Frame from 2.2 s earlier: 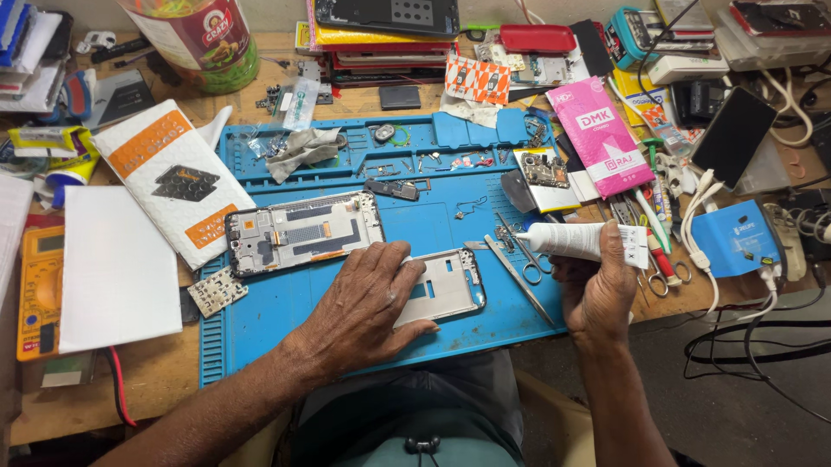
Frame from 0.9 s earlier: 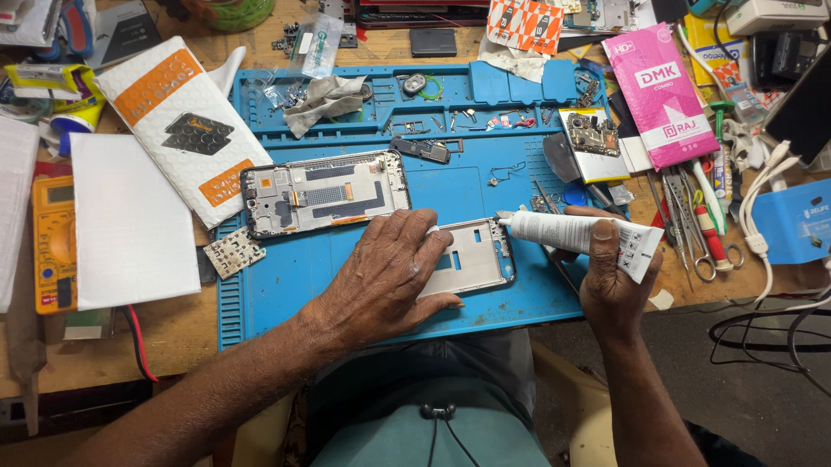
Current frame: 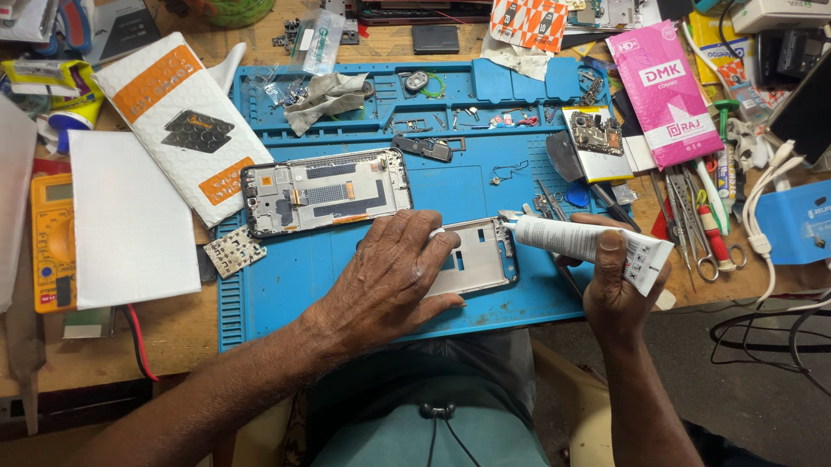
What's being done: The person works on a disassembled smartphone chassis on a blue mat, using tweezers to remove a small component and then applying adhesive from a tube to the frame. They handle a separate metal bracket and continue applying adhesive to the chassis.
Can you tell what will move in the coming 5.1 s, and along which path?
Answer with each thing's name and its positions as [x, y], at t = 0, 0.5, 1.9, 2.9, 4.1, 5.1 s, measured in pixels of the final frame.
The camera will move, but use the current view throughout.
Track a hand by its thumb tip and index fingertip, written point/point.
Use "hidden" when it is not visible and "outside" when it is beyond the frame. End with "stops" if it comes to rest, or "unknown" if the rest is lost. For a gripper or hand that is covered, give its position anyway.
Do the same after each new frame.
right hand: [608, 238]/[583, 224] [610, 242]/[588, 228] [608, 252]/[592, 236] [593, 245]/[604, 231] [591, 248]/[605, 232] [583, 245]/[599, 230]

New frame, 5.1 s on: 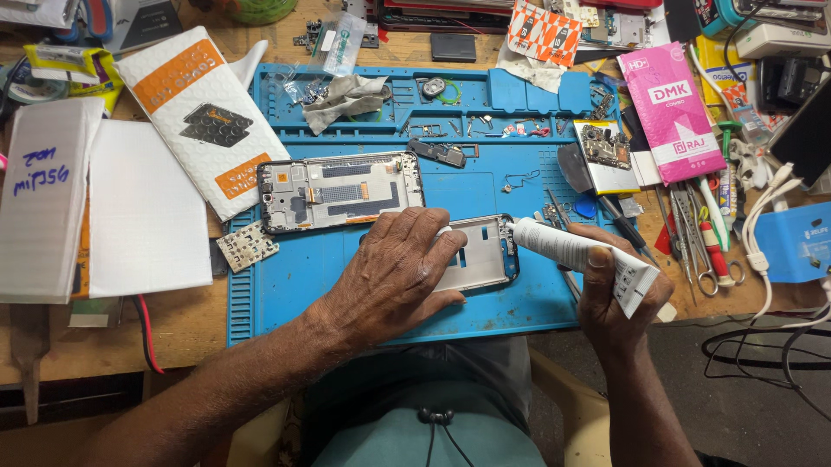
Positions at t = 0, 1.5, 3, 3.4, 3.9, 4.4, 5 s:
white adhesive tube: [584, 254] [635, 254] [577, 239] [579, 241] [580, 243] [581, 243] [610, 253]
left hand: [459, 308]/[458, 238] [460, 311]/[455, 234] [483, 254]/[486, 239] [483, 253]/[487, 240] [484, 254]/[487, 241] stops
right hand: [591, 255]/[606, 241] [683, 250]/[637, 238] [585, 245]/[557, 226] [588, 247]/[558, 227] [589, 251]/[561, 230] [588, 250]/[563, 229] [603, 262]/[586, 232]

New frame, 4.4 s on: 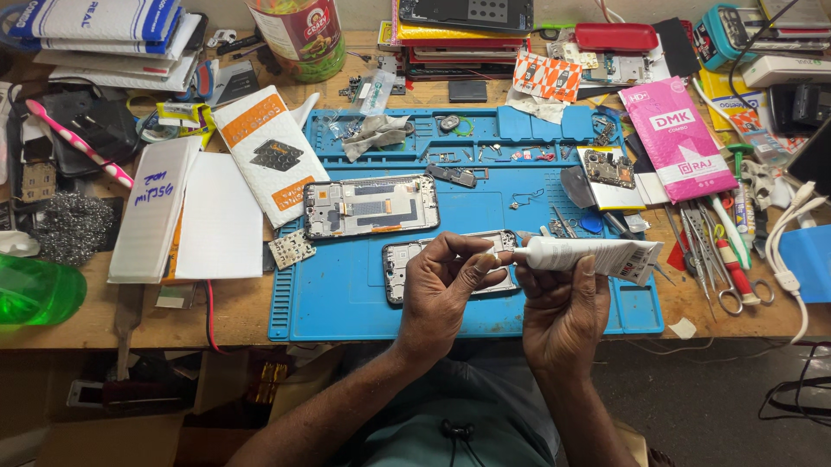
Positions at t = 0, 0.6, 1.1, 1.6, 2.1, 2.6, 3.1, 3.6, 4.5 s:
white adhesive tube: [587, 257] [611, 265] [603, 264] [596, 264] [596, 266] [587, 253] [602, 200] [591, 205] [583, 207]
left hand: [487, 260]/[492, 251] [489, 264]/[496, 256] [474, 253]/[484, 250] [483, 258]/[490, 252] [480, 257]/[488, 253] [482, 260]/[481, 251] [485, 205]/[489, 191] [482, 210]/[487, 196] [480, 208]/[485, 198]
right hand: [592, 263]/[570, 245] [605, 272]/[591, 247] [600, 275]/[586, 247] [593, 272]/[578, 244] [592, 276]/[577, 249] [578, 256]/[572, 231] [613, 205]/[579, 187] [600, 212]/[573, 195] [591, 215]/[571, 197]

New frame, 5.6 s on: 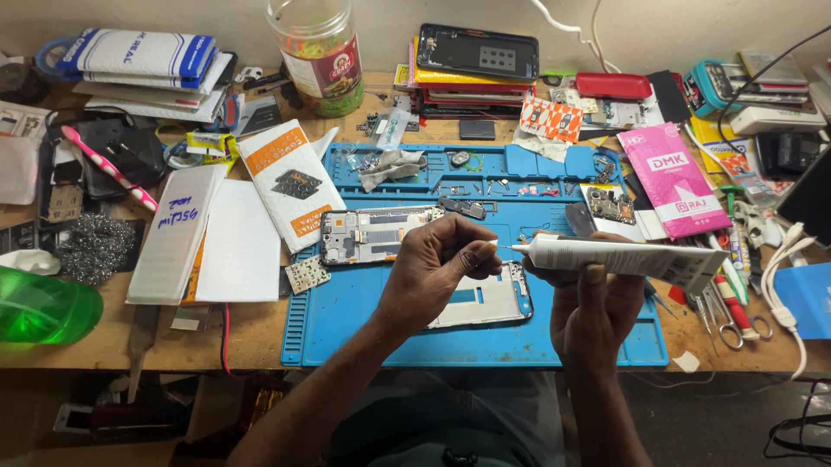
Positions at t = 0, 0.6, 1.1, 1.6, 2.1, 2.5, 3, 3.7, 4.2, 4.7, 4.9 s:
white adhesive tube: [621, 258] [561, 244] [287, 169] [282, 178] stops
left hand: [485, 249]/[490, 241] [501, 277]/[507, 227] [275, 199]/[257, 170] [405, 258]/[399, 211] [531, 240]/[527, 234] [529, 232]/[526, 235] [490, 272]/[488, 251] [485, 274]/[480, 264] stops
right hand: [602, 267]/[604, 236] [526, 262]/[533, 249] [566, 260]/[564, 247] [524, 228]/[530, 225] [541, 243]/[540, 233] [540, 235]/[537, 226] [531, 260]/[526, 241] [526, 268]/[523, 250] stops

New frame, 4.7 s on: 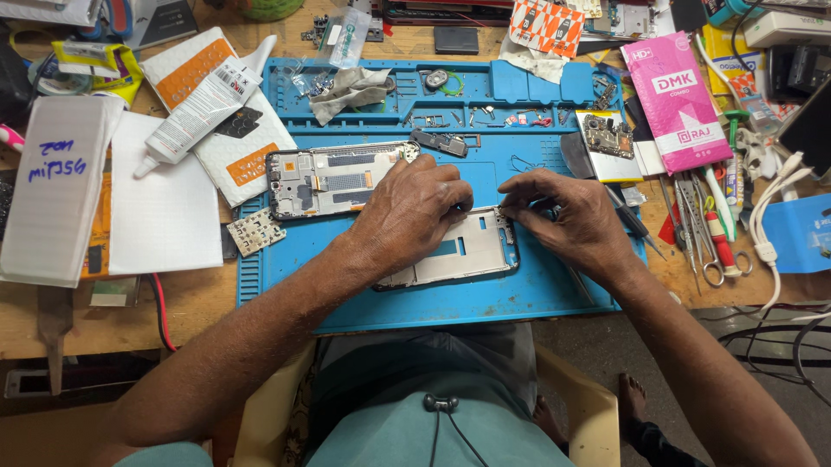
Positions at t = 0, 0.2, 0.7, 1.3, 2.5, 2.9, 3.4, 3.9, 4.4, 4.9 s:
long metal tweezers: [574, 275] [574, 275] [574, 275] hidden [585, 230] [581, 229] [581, 231] [620, 245] [660, 261] [687, 262]
left hand: [462, 218]/[461, 210] [463, 216]/[460, 211] [464, 218]/[461, 211] [464, 221]/[466, 209] [486, 292]/[490, 210] [484, 290]/[489, 210] [483, 288]/[500, 215] [484, 285]/[495, 207] [478, 277]/[491, 202] [458, 291]/[466, 200]
right hand: [514, 215]/[505, 191] [516, 212]/[505, 189] [514, 215]/[509, 186] [521, 222]/[508, 197] [533, 231]/[534, 218] [530, 234]/[529, 221] [531, 233]/[530, 220] [568, 237]/[570, 224] [600, 255]/[604, 243] [610, 264]/[614, 252]

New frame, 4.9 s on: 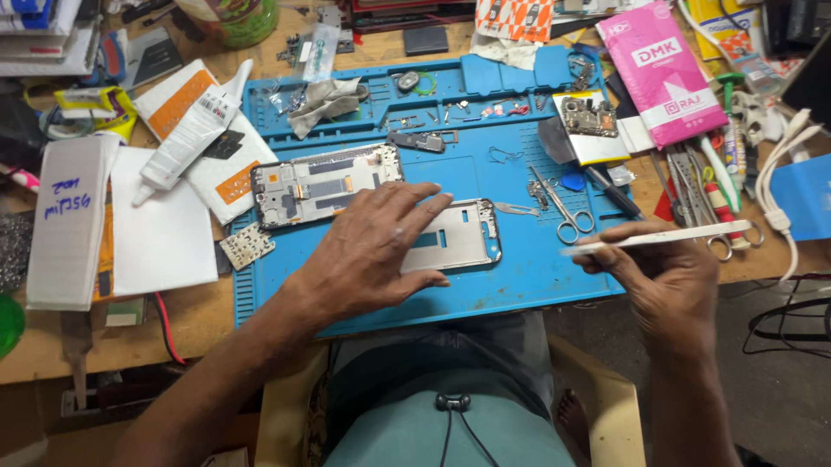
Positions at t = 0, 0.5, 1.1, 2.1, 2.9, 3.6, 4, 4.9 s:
long metal tweezers: [658, 237] [567, 211] [569, 254] [560, 289] [567, 282] [562, 282] [574, 277] [571, 278]
right hand: [601, 246]/[605, 233] [528, 214]/[528, 213] [529, 253]/[530, 237] [519, 283]/[526, 266] [529, 277]/[532, 264] [521, 277]/[525, 263] [534, 270]/[534, 258] [532, 273]/[534, 263]

